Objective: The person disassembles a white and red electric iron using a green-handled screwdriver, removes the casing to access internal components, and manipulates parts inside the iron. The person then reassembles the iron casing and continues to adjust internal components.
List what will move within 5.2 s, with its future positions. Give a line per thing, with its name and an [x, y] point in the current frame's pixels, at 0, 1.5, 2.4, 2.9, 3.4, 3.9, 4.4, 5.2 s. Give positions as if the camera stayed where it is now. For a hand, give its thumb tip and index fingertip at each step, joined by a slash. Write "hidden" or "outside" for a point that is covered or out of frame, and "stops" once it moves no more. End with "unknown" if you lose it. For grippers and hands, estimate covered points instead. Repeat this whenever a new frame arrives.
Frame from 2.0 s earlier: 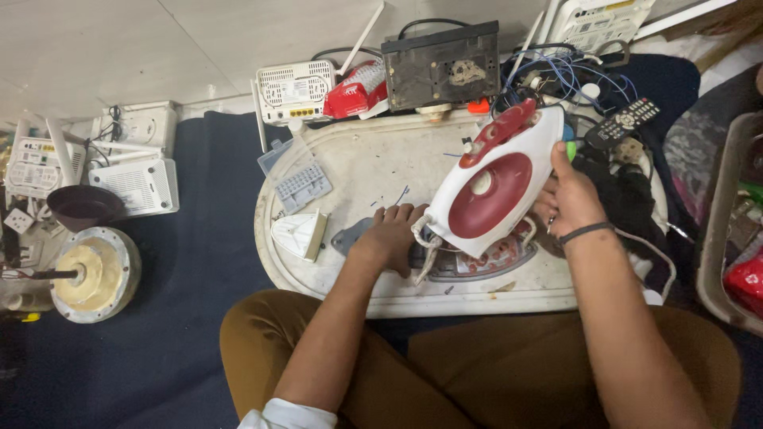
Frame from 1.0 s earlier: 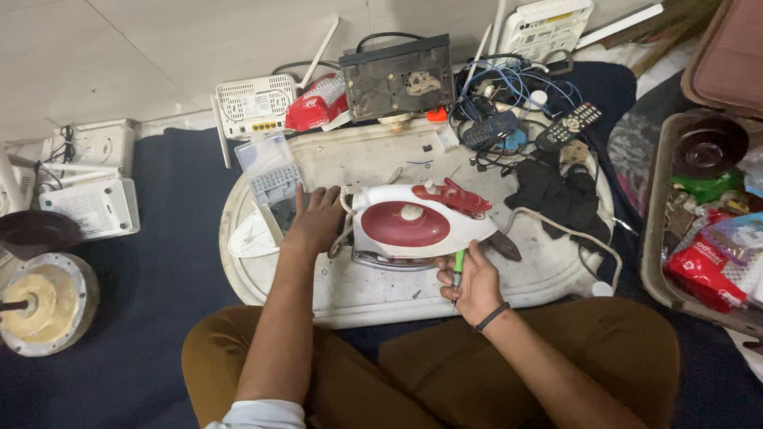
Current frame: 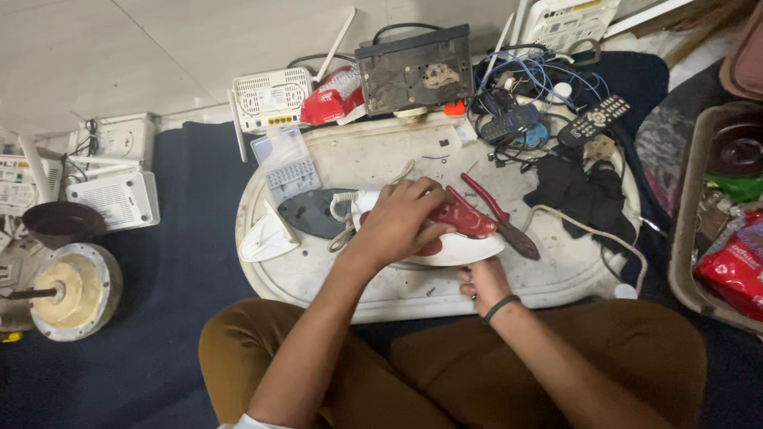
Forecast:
white and red iron casing: [427, 228] [397, 235] [398, 235] [398, 235] [397, 233] [398, 235] [401, 234] [405, 235]
green-handled screwdriver: [473, 294] [458, 245] [491, 222] [498, 243] [507, 236] [472, 259] [501, 245] [464, 234]
left hand: [449, 231]/[449, 200] [439, 252]/[421, 231] [446, 243]/[427, 233] [447, 239]/[427, 231] [447, 236]/[430, 231] [452, 234]/[433, 228] [430, 250]/[432, 235] [426, 257]/[426, 232]
right hand: [466, 247]/[460, 248] [455, 258]/[454, 235] [472, 226]/[468, 221] [469, 250]/[471, 242] [476, 239]/[482, 228] [448, 264]/[454, 249] [473, 244]/[472, 241] [456, 252]/[459, 222]

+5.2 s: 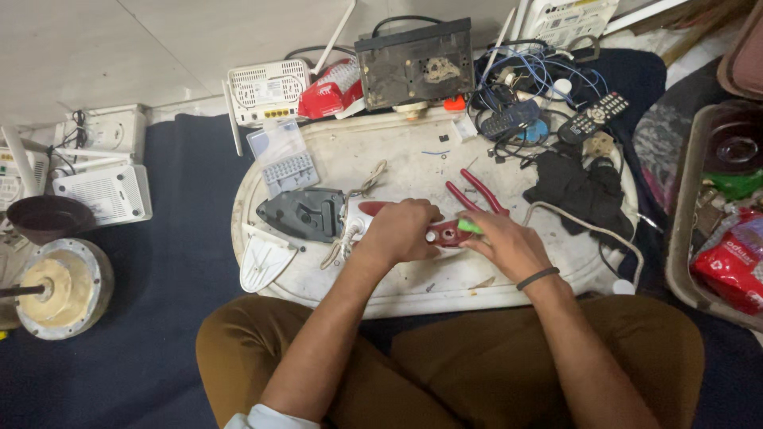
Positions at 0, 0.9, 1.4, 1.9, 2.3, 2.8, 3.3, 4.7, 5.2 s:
white and red iron casing: [411, 229] [413, 229] [413, 232] [412, 231] [411, 233] [407, 233] [405, 240] [401, 242] [398, 243]
green-handled screwdriver: [471, 228] [484, 210] [487, 195] [482, 181] [477, 182] [479, 180] [475, 190] [472, 214] [472, 209]
left hand: [433, 251]/[432, 226] [436, 248]/[434, 226] [439, 253]/[438, 228] [436, 256]/[432, 227] [442, 257]/[431, 229] [460, 216]/[439, 224] [461, 227]/[460, 232] [454, 228]/[465, 207] [450, 227]/[460, 209]
right hand: [463, 246]/[465, 216] [468, 214]/[469, 225] [464, 205]/[470, 196] [460, 193]/[468, 181] [460, 195]/[464, 182] [458, 190]/[464, 184] [459, 196]/[459, 196] [467, 221]/[468, 220] [468, 224]/[463, 215]

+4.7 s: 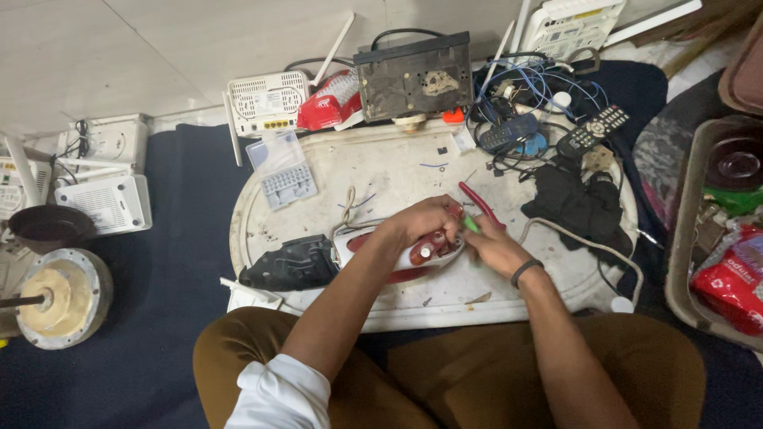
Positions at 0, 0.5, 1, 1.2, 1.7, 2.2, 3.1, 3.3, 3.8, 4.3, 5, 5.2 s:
green-handled screwdriver: [470, 223] [468, 218] [451, 243] [452, 243] [452, 250] [446, 250] [438, 259] [445, 254] [444, 256] [453, 256] [453, 247] [453, 247]
right hand: [465, 230]/[466, 229] [464, 233]/[460, 225] [444, 255]/[435, 242] [445, 254]/[437, 241] [446, 256]/[438, 242] [438, 260]/[441, 244] [445, 279]/[433, 251] [441, 269]/[436, 250] [445, 269]/[435, 250] [449, 272]/[442, 255] [460, 262]/[449, 245] [461, 257]/[450, 241]

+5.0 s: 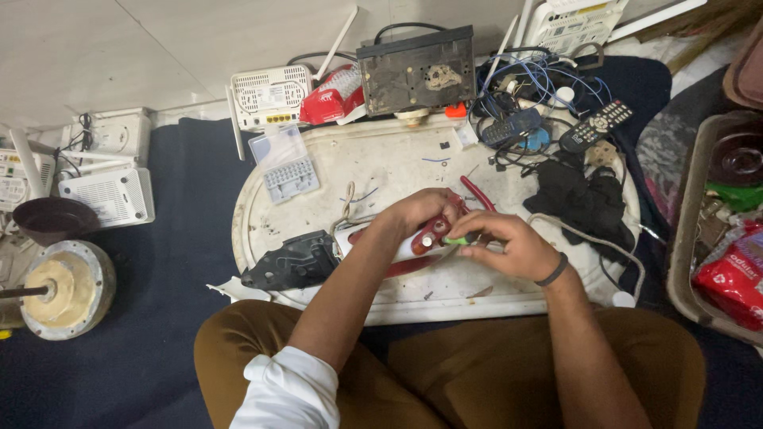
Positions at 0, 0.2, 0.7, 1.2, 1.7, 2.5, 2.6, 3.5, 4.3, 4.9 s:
green-handled screwdriver: [458, 240] [457, 239] [460, 252] [461, 243] [462, 238] [454, 244] [457, 246] [453, 239] [502, 206] [500, 206]
right hand: [464, 255]/[454, 238] [465, 250]/[455, 233] [459, 271]/[444, 254] [458, 259]/[446, 246] [463, 251]/[447, 238] [461, 255]/[442, 239] [459, 257]/[440, 246] [461, 254]/[456, 240] [513, 210]/[518, 192] [510, 210]/[518, 193]

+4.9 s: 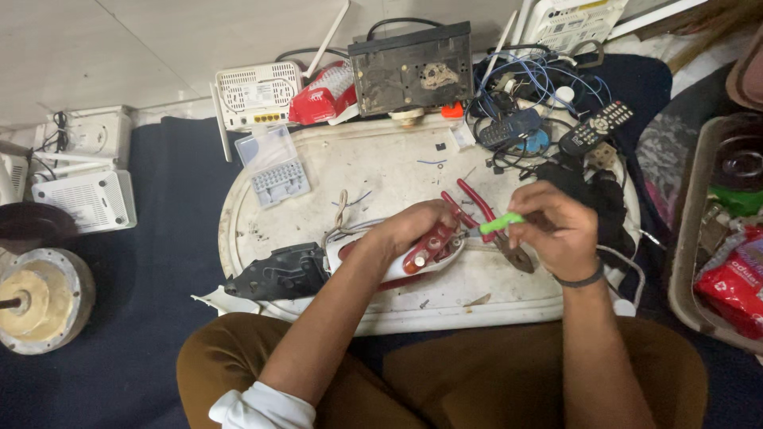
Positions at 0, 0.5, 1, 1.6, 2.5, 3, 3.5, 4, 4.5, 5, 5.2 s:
green-handled screwdriver: [500, 223] [466, 246] [450, 254] [443, 260] stops
left hand: [452, 225]/[460, 225] [449, 221]/[457, 221] [448, 220]/[457, 225] [449, 220]/[459, 219] [450, 215]/[456, 216] [449, 215]/[455, 216] [445, 211]/[450, 215] stops
right hand: [510, 227]/[518, 209] [474, 261]/[474, 241] [461, 274]/[460, 257] [451, 286]/[452, 271] [455, 281]/[460, 264] [440, 285]/[449, 260] [445, 271]/[440, 253] [447, 271]/[428, 248] [431, 277]/[433, 252] [448, 272]/[439, 252] [449, 273]/[434, 256]

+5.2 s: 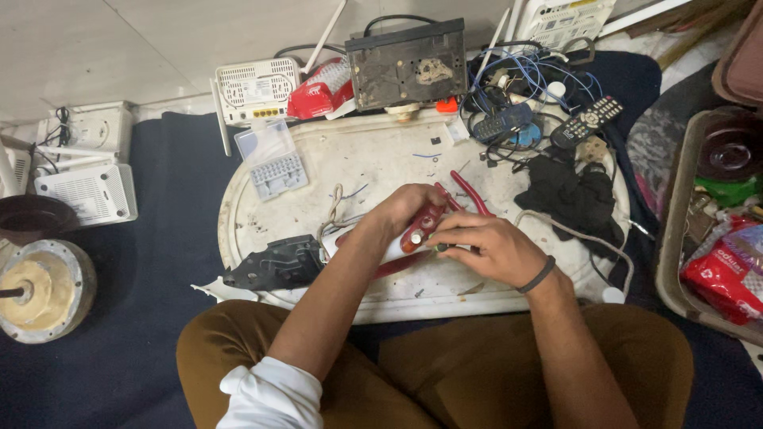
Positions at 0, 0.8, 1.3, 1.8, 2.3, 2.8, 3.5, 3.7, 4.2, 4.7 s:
white and red iron casing: [386, 241] [386, 241] [387, 241] [406, 220] [362, 219] [364, 227] [384, 220] [378, 232] [381, 230] [386, 233]
green-handled screwdriver: [442, 248] [445, 246] [450, 244] [524, 172] [454, 217] [424, 247] [429, 243] [404, 261] [414, 240] [426, 233]
left hand: [440, 200]/[445, 203] [440, 200]/[445, 203] [439, 200]/[443, 203] [409, 167]/[432, 149] [297, 162]/[321, 162] [295, 147]/[319, 159] [367, 171]/[370, 163] [341, 163]/[364, 169] [336, 162]/[369, 166] [347, 170]/[376, 179]
right hand: [445, 260]/[430, 244] [440, 259]/[431, 243] [452, 255]/[430, 237] [514, 172]/[511, 149] [430, 232]/[425, 201] [399, 274]/[396, 230] [396, 263]/[405, 222] [389, 282]/[384, 241] [394, 248]/[402, 218] [402, 237]/[417, 206]

